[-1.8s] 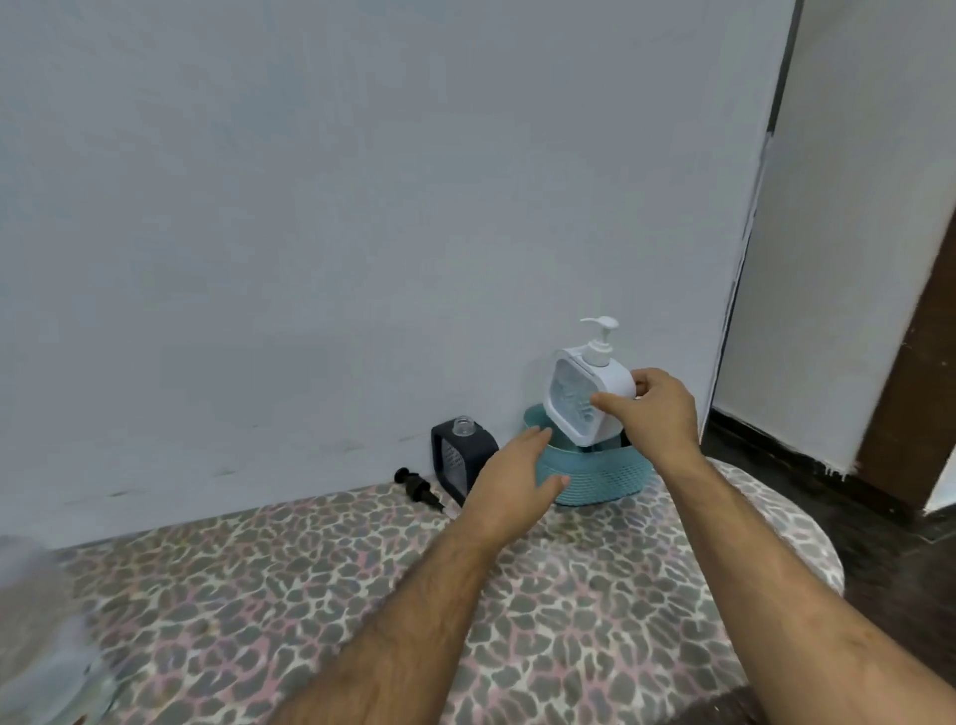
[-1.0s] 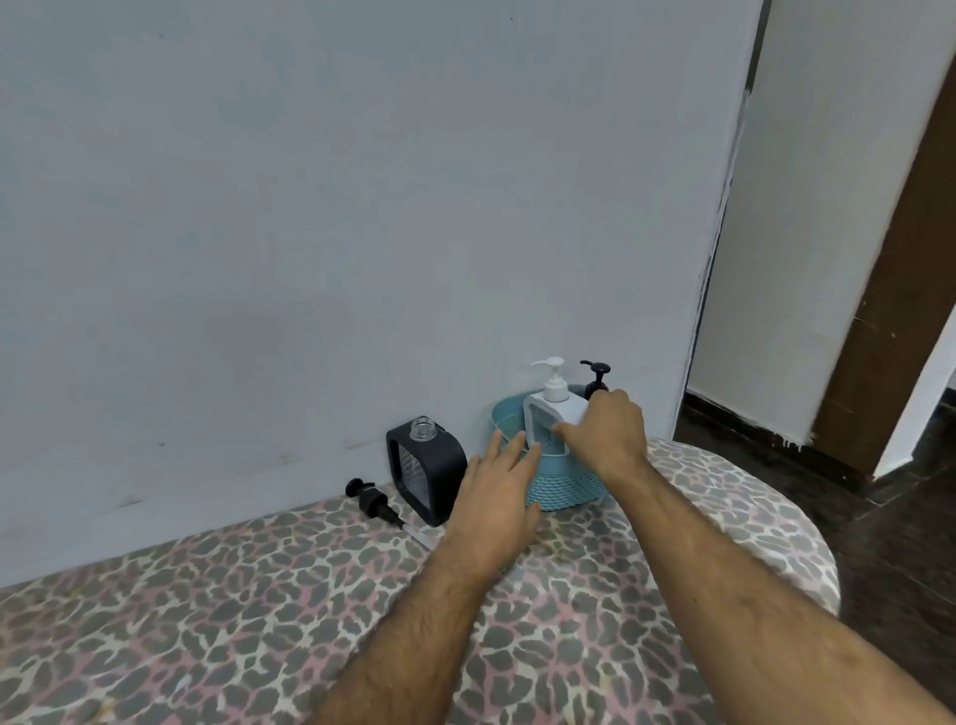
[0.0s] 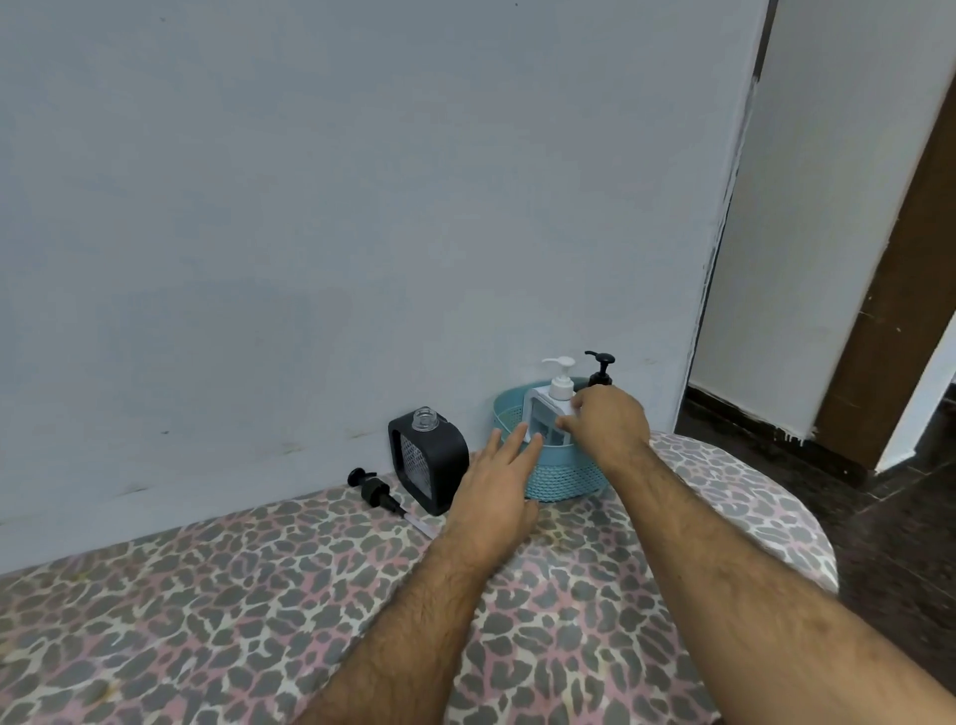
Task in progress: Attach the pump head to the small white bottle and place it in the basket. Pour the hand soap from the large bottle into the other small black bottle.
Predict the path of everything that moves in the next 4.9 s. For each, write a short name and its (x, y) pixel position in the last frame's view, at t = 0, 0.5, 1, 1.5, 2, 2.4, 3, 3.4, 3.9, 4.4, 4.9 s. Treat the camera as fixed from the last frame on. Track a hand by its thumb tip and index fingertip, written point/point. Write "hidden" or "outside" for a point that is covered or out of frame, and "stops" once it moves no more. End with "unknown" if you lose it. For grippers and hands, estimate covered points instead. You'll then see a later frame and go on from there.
small black bottle without pump: (429, 460) (429, 460) (429, 460) (422, 463) (325, 574) (208, 723) outside outside outside outside outside
left hand: (528, 490)/(535, 420) (513, 497)/(505, 431) (342, 542)/(305, 477) (321, 570)/(283, 506) (242, 663)/(194, 572) outside/(36, 715) outside outside outside outside outside
right hand: (559, 418)/(574, 416) (561, 404)/(565, 398) (421, 470)/(468, 428) (415, 476)/(447, 454) (324, 595)/(364, 529) outside/(267, 638) outside/(262, 681) outside/(267, 683) outside/(276, 681) outside/(344, 689) outside/(377, 701)

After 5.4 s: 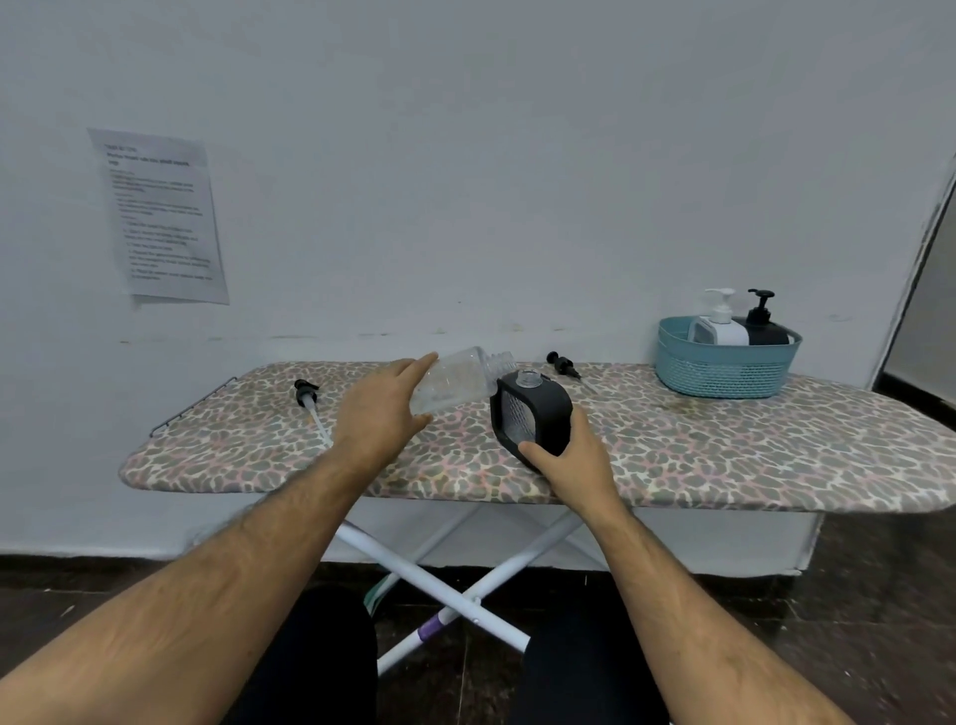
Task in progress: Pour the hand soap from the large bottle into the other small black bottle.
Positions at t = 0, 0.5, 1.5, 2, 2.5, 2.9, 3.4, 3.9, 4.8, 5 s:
large clear soap bottle: (436, 387) (431, 374) (430, 369) (431, 366) (433, 363) (433, 361) stops
left hand: (436, 413)/(429, 347) (427, 398)/(431, 334) (426, 395)/(431, 331) (424, 395)/(434, 330) (423, 389)/(437, 327) (420, 384)/(439, 324) (416, 380)/(441, 323) (419, 378)/(443, 321) stops

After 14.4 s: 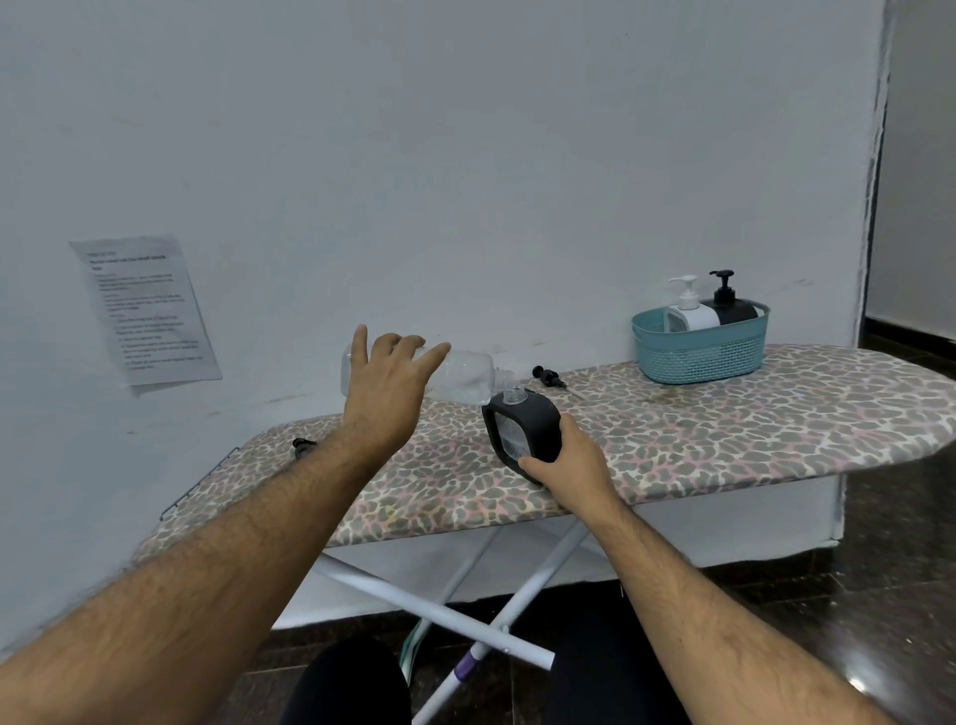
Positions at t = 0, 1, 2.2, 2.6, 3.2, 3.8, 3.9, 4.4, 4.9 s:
large clear soap bottle: (430, 374) (431, 370) (435, 362) (437, 358) (440, 350) (446, 341) (447, 340) (451, 336) (457, 326)
left hand: (394, 382)/(438, 341) (394, 379)/(441, 339) (400, 368)/(450, 330) (405, 362)/(456, 324) (410, 356)/(464, 318) (417, 348)/(472, 315) (419, 344)/(473, 315) (429, 332)/(480, 309) (441, 324)/(489, 305)

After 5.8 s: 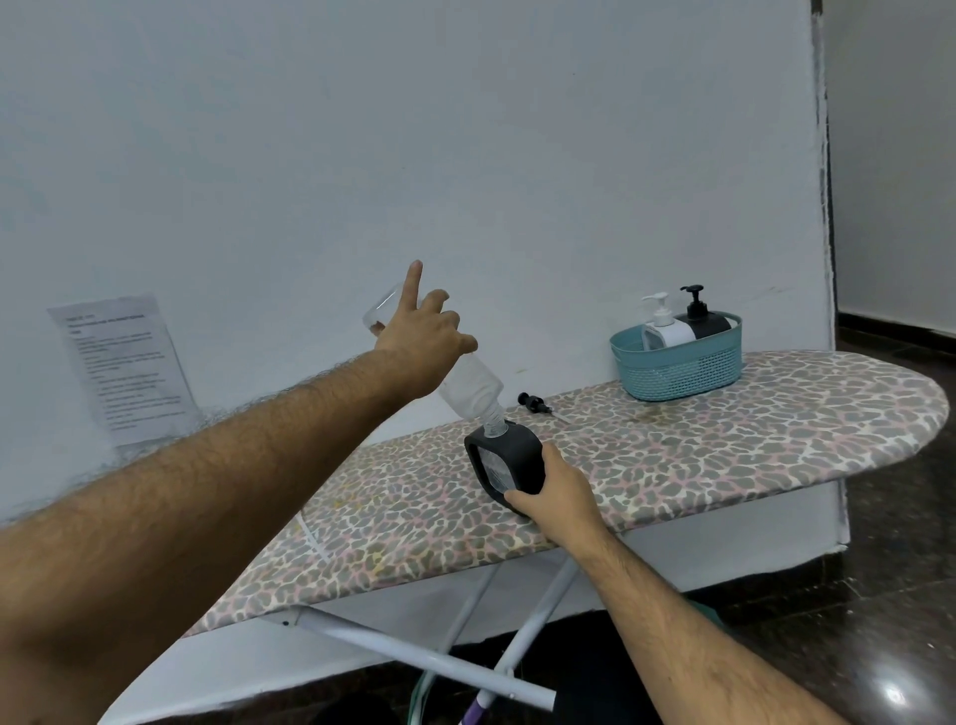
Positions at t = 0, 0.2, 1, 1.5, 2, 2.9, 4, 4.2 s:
small black bottle without pump: (505, 465) (504, 465) (506, 465) (506, 465) (505, 466) (508, 464) (454, 461) (454, 462)
large clear soap bottle: (439, 357) (441, 355) (453, 345) (455, 344) (422, 378) (361, 432) (312, 470) (300, 465)
left hand: (431, 360)/(468, 339) (434, 359)/(470, 338) (453, 351)/(481, 334) (458, 351)/(484, 333) (408, 373)/(450, 344) (375, 451)/(339, 419) (336, 459)/(254, 450) (319, 453)/(276, 440)
right hand: (508, 489)/(529, 460) (509, 489)/(529, 457) (508, 490)/(528, 456) (508, 491)/(527, 456) (506, 492)/(526, 452) (503, 479)/(520, 446) (451, 475)/(465, 445) (453, 477)/(465, 445)

